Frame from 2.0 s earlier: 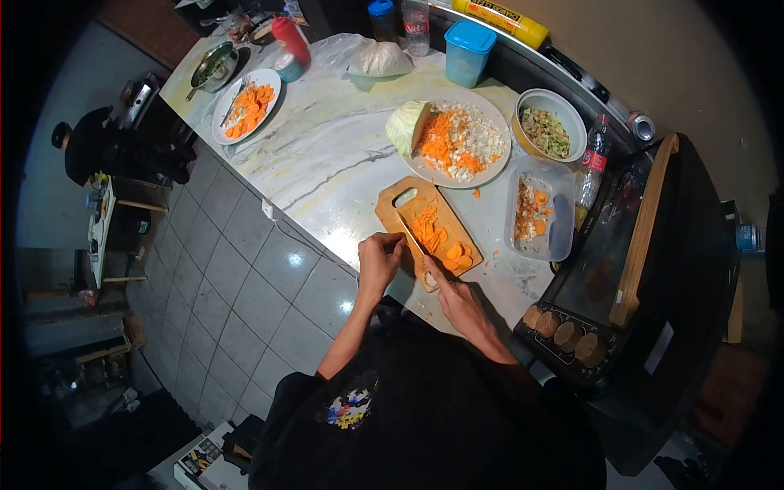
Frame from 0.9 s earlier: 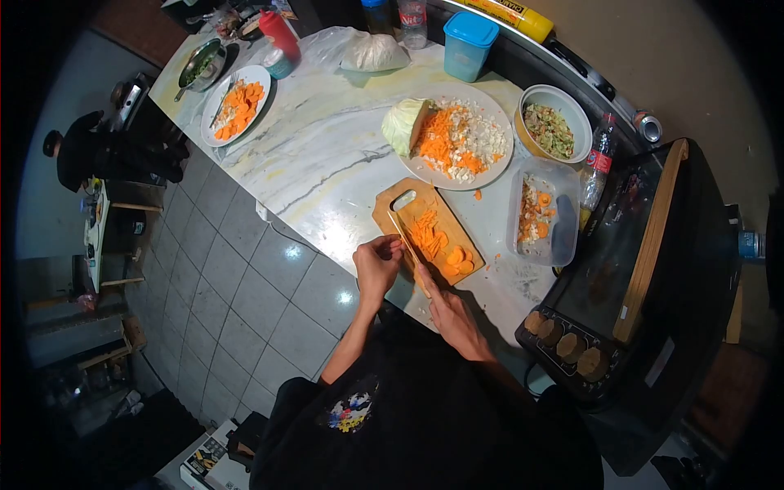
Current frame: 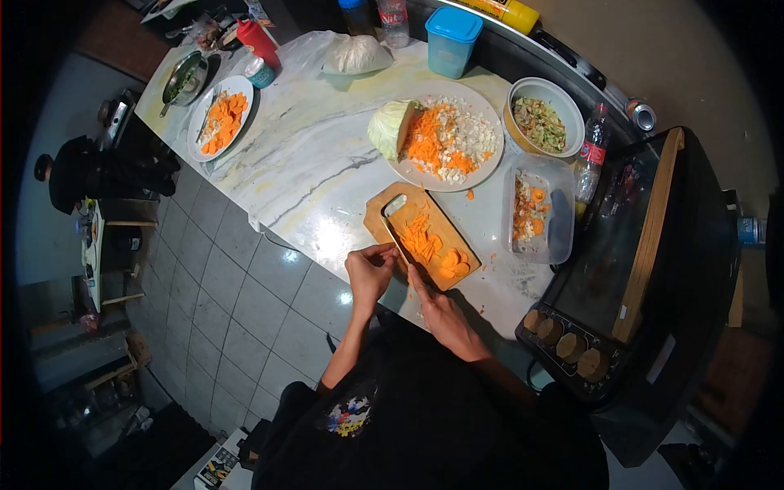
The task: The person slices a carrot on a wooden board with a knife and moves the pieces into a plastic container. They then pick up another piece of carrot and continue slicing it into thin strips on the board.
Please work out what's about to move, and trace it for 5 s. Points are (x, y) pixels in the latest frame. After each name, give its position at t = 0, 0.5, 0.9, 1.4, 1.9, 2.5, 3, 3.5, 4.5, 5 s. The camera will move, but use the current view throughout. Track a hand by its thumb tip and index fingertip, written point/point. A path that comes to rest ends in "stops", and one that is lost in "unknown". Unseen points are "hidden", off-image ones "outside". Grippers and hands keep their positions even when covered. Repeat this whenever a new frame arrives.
kitchen knife: (405, 255) (405, 260) (405, 257) (405, 258) (405, 258) (403, 258) (427, 250) (460, 242) (449, 247) (408, 264)
carrot slice: hidden hidden hidden hidden hidden hidden hidden hidden (404, 217) (370, 249)
left hand: (391, 254)/(390, 246) (394, 252)/(389, 246) (392, 254)/(389, 245) (392, 253)/(389, 245) (393, 253)/(389, 246) (389, 256)/(387, 246) (395, 248)/(392, 238) (430, 248)/(436, 237) (405, 223)/(402, 215) (372, 251)/(369, 245)
right hand: (428, 304)/(416, 264) (436, 308)/(417, 271) (431, 306)/(419, 267) (431, 309)/(421, 270) (428, 314)/(420, 271) (427, 307)/(414, 270) (444, 296)/(442, 258) (465, 289)/(470, 250) (458, 291)/(460, 255) (432, 310)/(422, 274)

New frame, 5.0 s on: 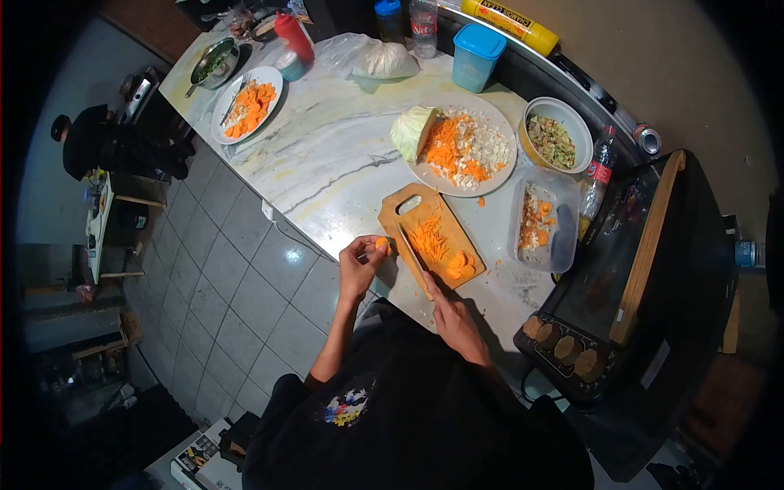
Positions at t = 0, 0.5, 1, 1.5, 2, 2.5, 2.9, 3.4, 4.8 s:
carrot slice: (382, 244) (405, 244) (406, 245) (405, 252) (405, 248) stops
left hand: (384, 246)/(382, 239) (405, 249)/(402, 243) (405, 246)/(401, 240) (403, 252)/(399, 245) (405, 245)/(399, 241) stops

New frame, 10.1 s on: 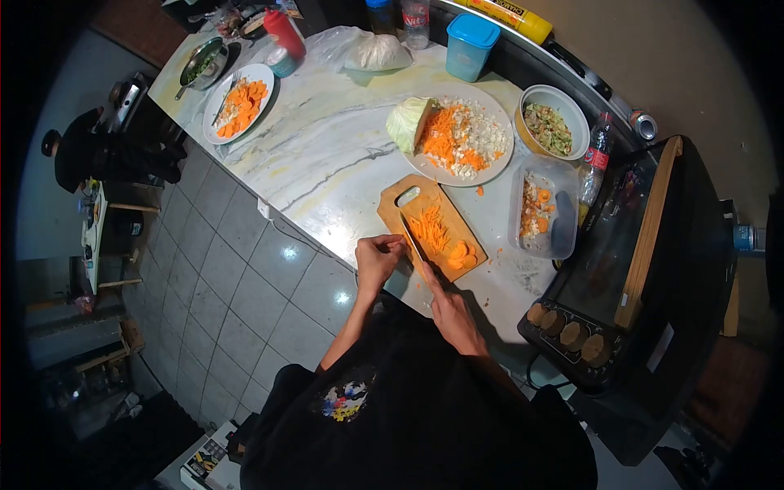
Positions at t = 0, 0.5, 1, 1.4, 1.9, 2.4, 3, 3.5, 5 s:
kitchen knife: (419, 251) (413, 253) (413, 254) (412, 255) (415, 249) (417, 251) (421, 248) (434, 245) (450, 247)
left hand: (400, 243)/(398, 240) (401, 242)/(398, 237) (400, 242)/(397, 236) (402, 243)/(398, 237) (400, 242)/(400, 236) (400, 240)/(399, 235) (407, 244)/(403, 235) (405, 239)/(401, 232) (399, 234)/(395, 221)
right hand: (436, 302)/(429, 262) (431, 305)/(424, 265) (430, 306)/(422, 267) (433, 308)/(422, 268) (434, 297)/(425, 257) (445, 298)/(430, 262) (442, 293)/(434, 258) (452, 291)/(445, 254) (459, 293)/(457, 258)

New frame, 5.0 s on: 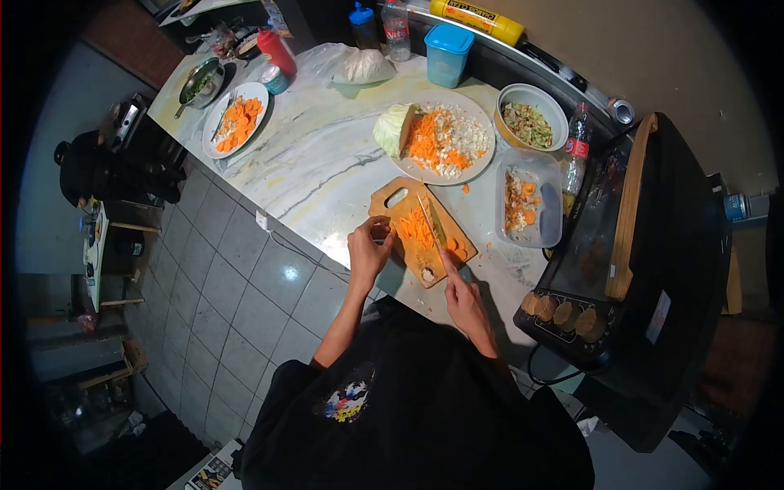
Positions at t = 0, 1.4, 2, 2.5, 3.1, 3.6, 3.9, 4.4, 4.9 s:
kitchen knife: (439, 241) (474, 241) (471, 274) (421, 262) (360, 235) (384, 259) (412, 256) (419, 255) (427, 258)
carrot slice: hidden (449, 247) (415, 243) (388, 240) (341, 250) (372, 266) (390, 264) (393, 261) (386, 253)
left hand: (390, 233)/(386, 221) (437, 254)/(439, 238) (438, 248)/(439, 241) (386, 237)/(384, 235) (334, 240)/(337, 236) (371, 263)/(371, 260) (389, 263)/(386, 259) (388, 256)/(385, 254) (379, 250)/(377, 246)
right hand: (451, 287)/(446, 251) (475, 282)/(482, 249) (476, 321)/(483, 286) (437, 304)/(433, 268) (386, 270)/(371, 237) (407, 293)/(393, 262) (434, 293)/(425, 263) (442, 292)/(434, 261) (447, 299)/(441, 266)

